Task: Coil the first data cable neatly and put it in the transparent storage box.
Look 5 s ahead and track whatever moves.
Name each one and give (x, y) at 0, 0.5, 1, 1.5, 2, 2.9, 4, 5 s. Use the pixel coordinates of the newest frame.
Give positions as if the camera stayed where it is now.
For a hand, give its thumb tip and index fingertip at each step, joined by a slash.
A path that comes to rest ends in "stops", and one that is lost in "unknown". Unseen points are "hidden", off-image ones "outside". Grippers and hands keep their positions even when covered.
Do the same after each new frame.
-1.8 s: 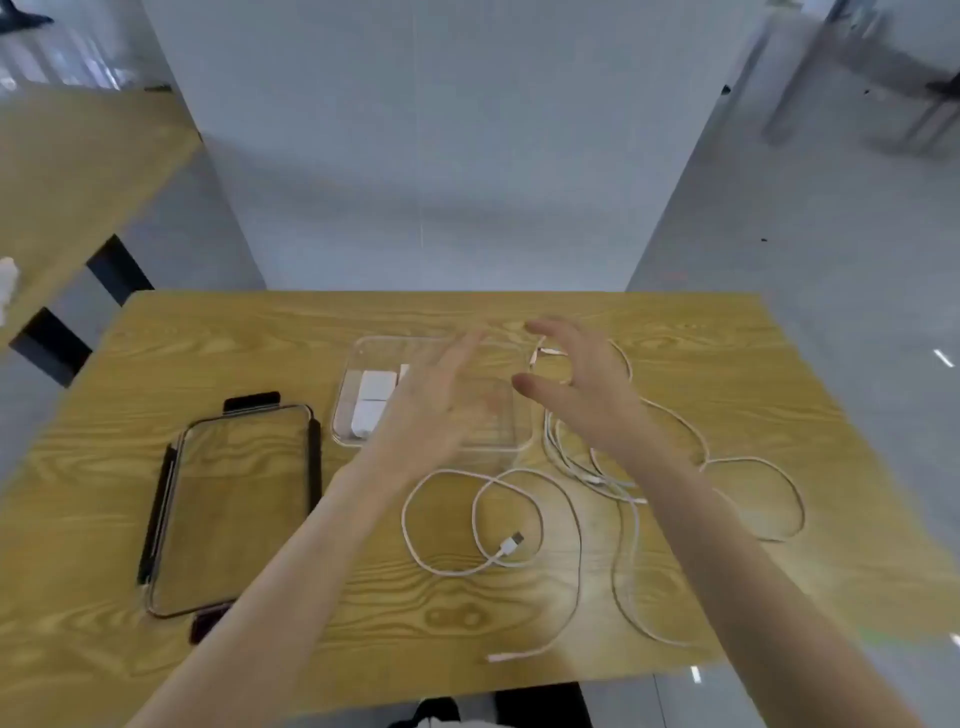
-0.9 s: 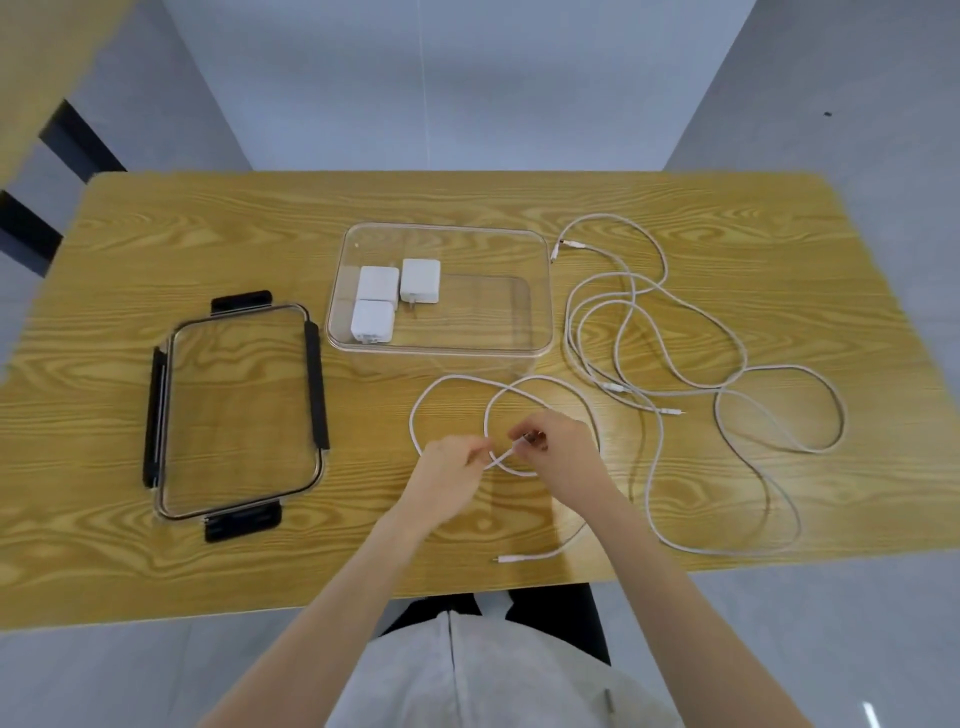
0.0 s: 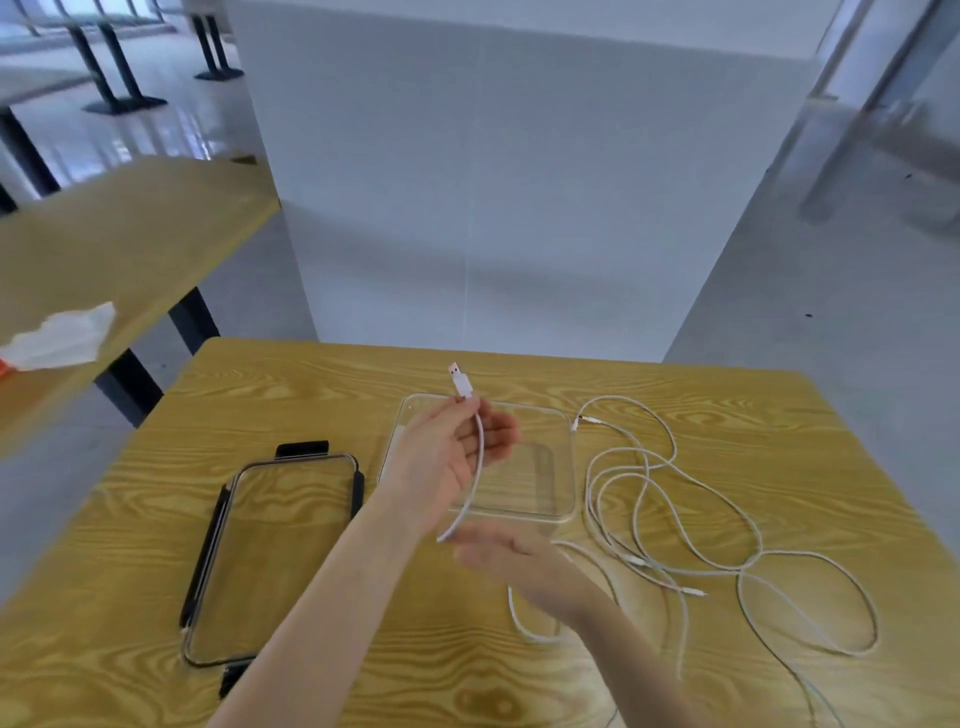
white USB data cable: (510, 548) (511, 576) (507, 563) (479, 550) (492, 457) (488, 463) (484, 500) (441, 404)
left hand: (481, 400)/(495, 411) (474, 420)/(508, 447) (488, 429)/(524, 439) (490, 424)/(522, 439) (497, 443)/(530, 464) (519, 430)/(553, 452) (521, 462)/(545, 494) (439, 378)/(470, 384)
right hand: (454, 551)/(439, 539) (497, 498)/(522, 523) (494, 468)/(487, 518) (481, 521)/(513, 574) (529, 449)/(500, 469) (518, 465)/(570, 479) (526, 468)/(539, 514) (476, 483)/(458, 520)

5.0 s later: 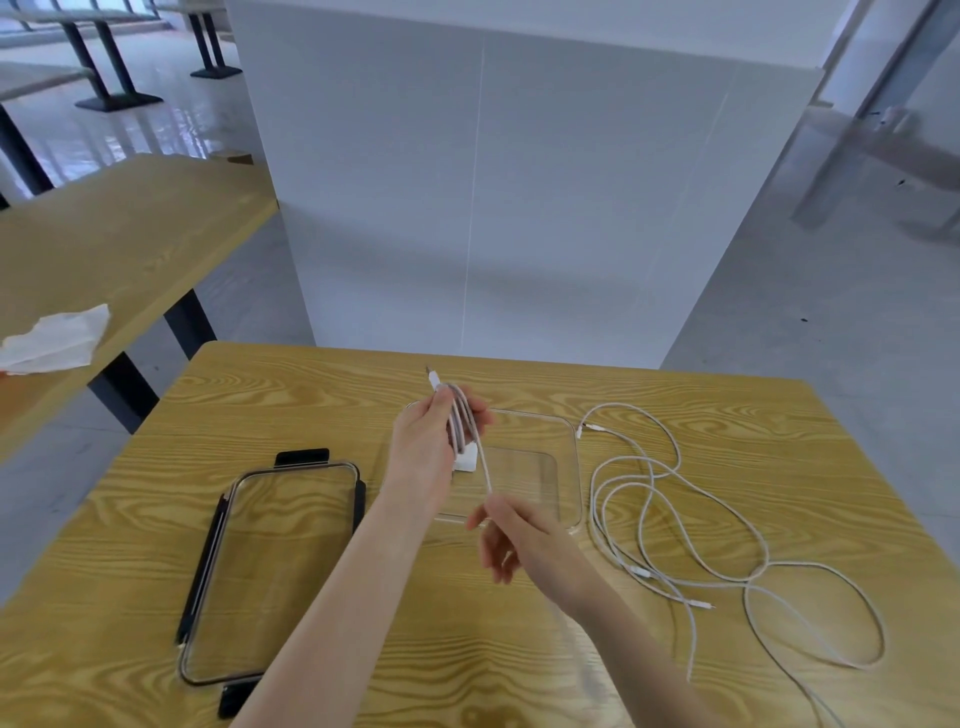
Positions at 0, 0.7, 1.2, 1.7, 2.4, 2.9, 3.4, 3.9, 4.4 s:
white USB data cable: (465, 428) (523, 523) (512, 489) (481, 481) (506, 480) (494, 481) (492, 483) (470, 475) (487, 468)
left hand: (447, 389)/(480, 396) (536, 492)/(551, 520) (511, 471)/(545, 497) (448, 445)/(477, 463) (475, 449)/(498, 463) (454, 439)/(472, 455) (459, 445)/(481, 459) (433, 441)/(453, 453) (459, 437)/(483, 459)
right hand: (486, 497)/(467, 536) (545, 483)/(526, 475) (545, 469)/(531, 491) (562, 447)/(540, 434) (529, 440)/(532, 444) (525, 437)/(509, 446) (556, 414)/(547, 470) (511, 441)/(530, 471) (490, 449)/(514, 474)

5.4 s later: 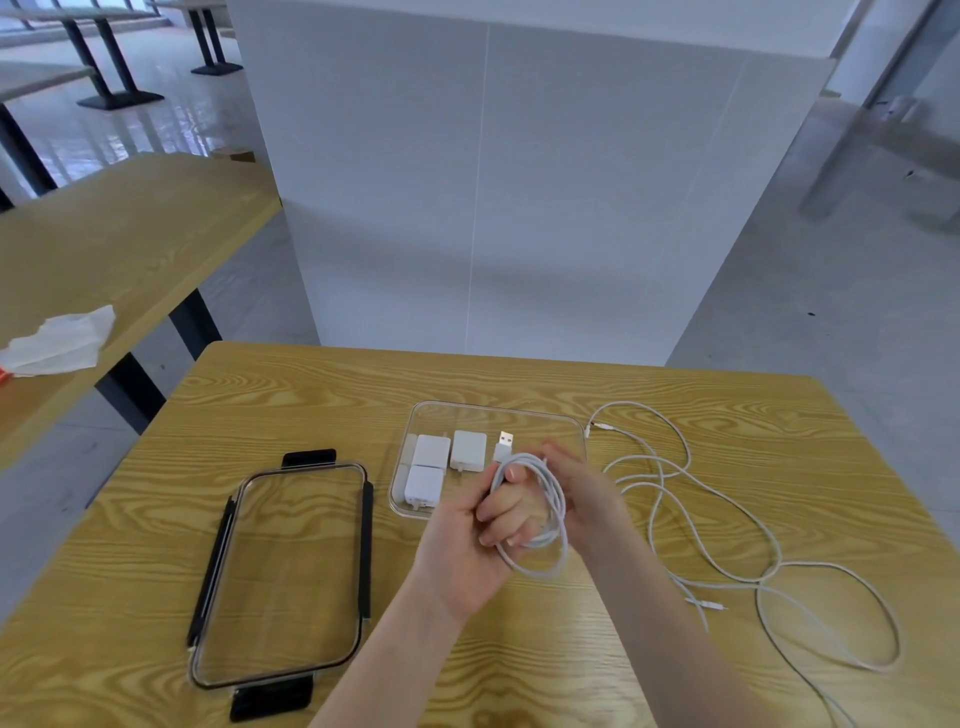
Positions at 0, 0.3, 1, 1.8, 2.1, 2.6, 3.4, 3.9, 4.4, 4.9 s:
white USB data cable: (533, 507) (527, 500) (496, 491) (516, 511) (515, 513) (546, 527) (536, 466) (534, 463) (528, 466) (540, 469)
left hand: (506, 455)/(519, 479) (494, 458)/(510, 473) (482, 444)/(511, 474) (503, 464)/(517, 497) (500, 463)/(514, 492) (532, 475)/(541, 502) (523, 429)/(532, 463) (521, 449)/(520, 467) (523, 450)/(515, 479) (508, 459)/(503, 480)
right hand: (525, 444)/(529, 452) (611, 409)/(595, 408) (514, 475)/(514, 472) (511, 485)/(501, 479) (520, 498)/(505, 486) (526, 468)/(523, 468) (553, 456)/(539, 443) (569, 447)/(556, 449) (542, 478)/(532, 445) (605, 432)/(588, 422)

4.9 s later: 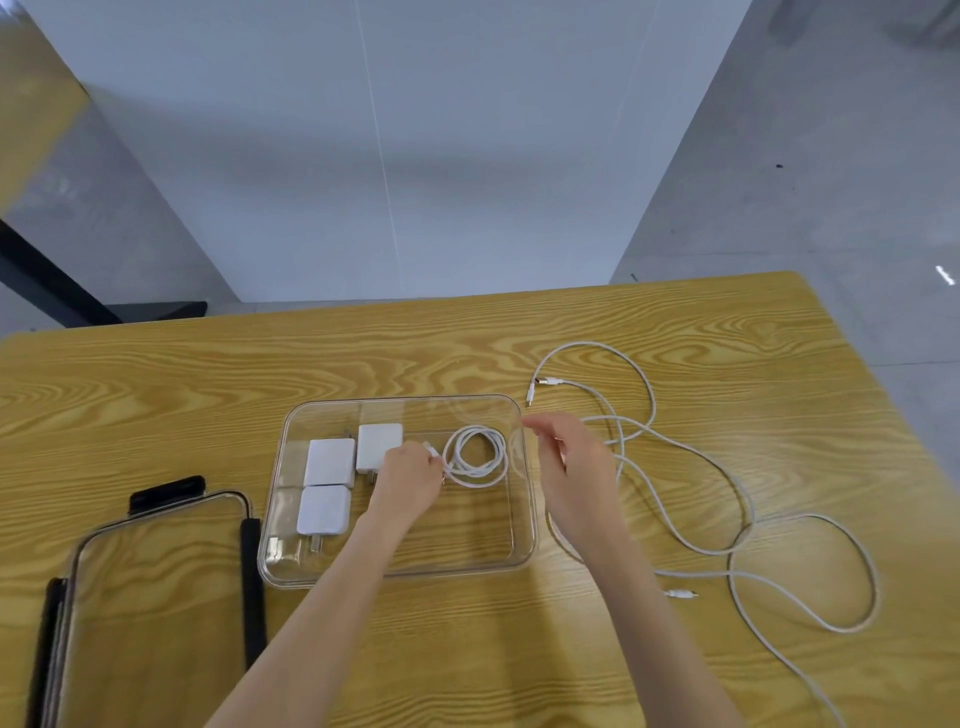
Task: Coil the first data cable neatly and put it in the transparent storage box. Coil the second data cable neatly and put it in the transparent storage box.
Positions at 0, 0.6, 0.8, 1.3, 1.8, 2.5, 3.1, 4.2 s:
white USB data cable: (638, 480) (638, 480) (638, 480) (638, 480) (602, 479) (657, 498) (569, 478) (479, 546)
left hand: (431, 455)/(429, 478) (426, 466)/(428, 492) (431, 471)/(434, 500) (607, 518)/(615, 507) (597, 579)/(601, 547) (658, 480)/(664, 488) outside/(21, 499) (259, 580)/(318, 592)
right hand: (545, 429)/(522, 414) (539, 445)/(517, 432) (579, 458)/(552, 448) (744, 579)/(730, 566) (635, 579)/(621, 561) (599, 520)/(597, 460) (683, 474)/(677, 466) (443, 456)/(405, 477)

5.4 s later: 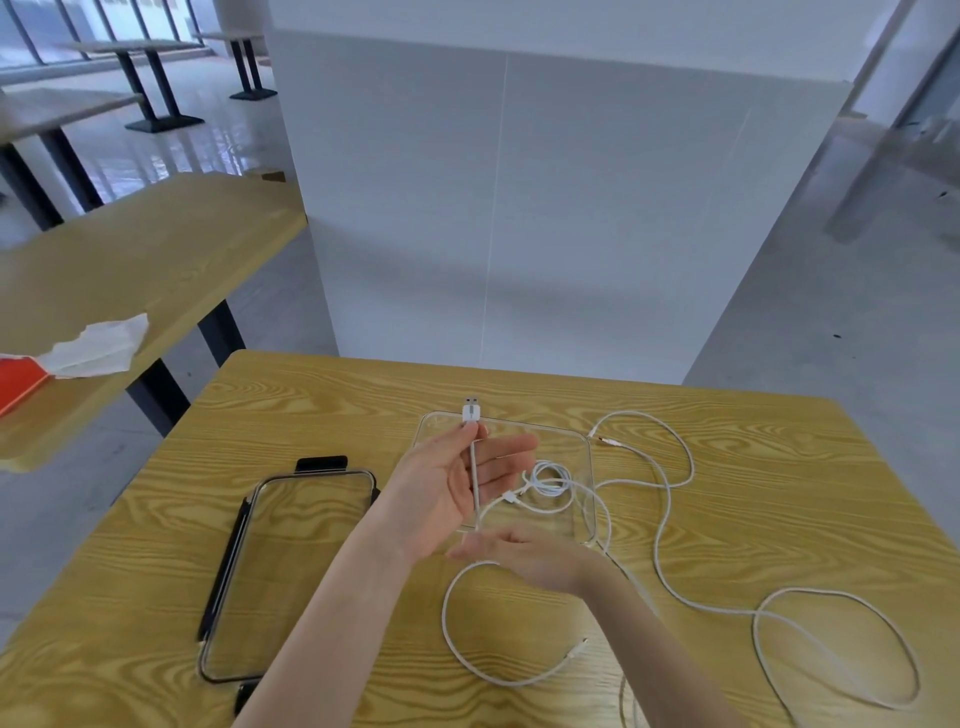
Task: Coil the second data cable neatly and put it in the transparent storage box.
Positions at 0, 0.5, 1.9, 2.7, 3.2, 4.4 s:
white USB data cable: (547, 540) (566, 527) (517, 508) (511, 488) (474, 481) (499, 489)
left hand: (479, 421)/(496, 437) (486, 439)/(514, 472) (470, 414)/(496, 428) (509, 459)/(531, 480) (466, 427)/(491, 435) (499, 470)/(523, 492)
right hand: (458, 535)/(441, 556) (513, 441)/(542, 471) (499, 513)/(504, 557) (523, 444)/(500, 440) (478, 499)/(474, 539) (521, 471)/(501, 450)

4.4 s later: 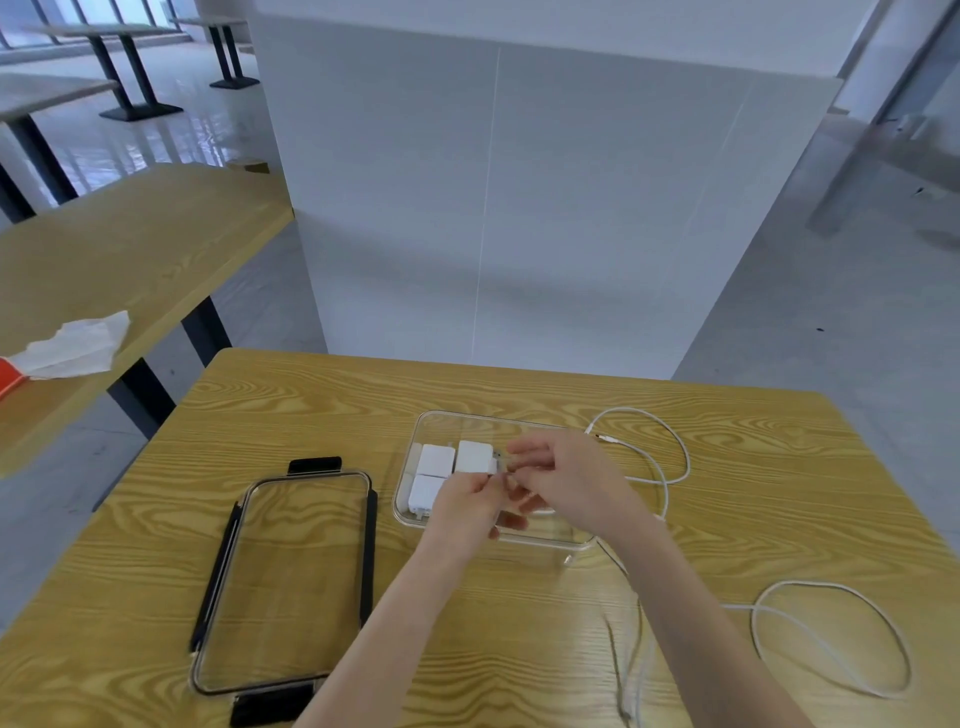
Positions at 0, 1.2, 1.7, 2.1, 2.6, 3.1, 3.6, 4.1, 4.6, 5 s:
white USB data cable: (502, 492) (505, 500) (493, 476) (485, 472) (480, 456) (490, 510) (500, 492) (494, 492) (503, 504) (515, 507)
left hand: (503, 473)/(528, 495) (518, 462)/(543, 488) (498, 444)/(519, 478) (480, 429)/(515, 439) (455, 418)/(487, 429) (486, 463)/(515, 495) (503, 468)/(531, 498) (473, 457)/(496, 471) (480, 463)/(498, 485) (485, 456)/(512, 478)
right hand: (525, 474)/(504, 452) (526, 475)/(526, 483) (518, 449)/(498, 436) (484, 520)/(477, 558) (540, 490)/(599, 513) (562, 471)/(567, 461) (527, 426)/(520, 416) (495, 475)/(509, 424) (496, 470)/(510, 447) (506, 488)/(497, 477)

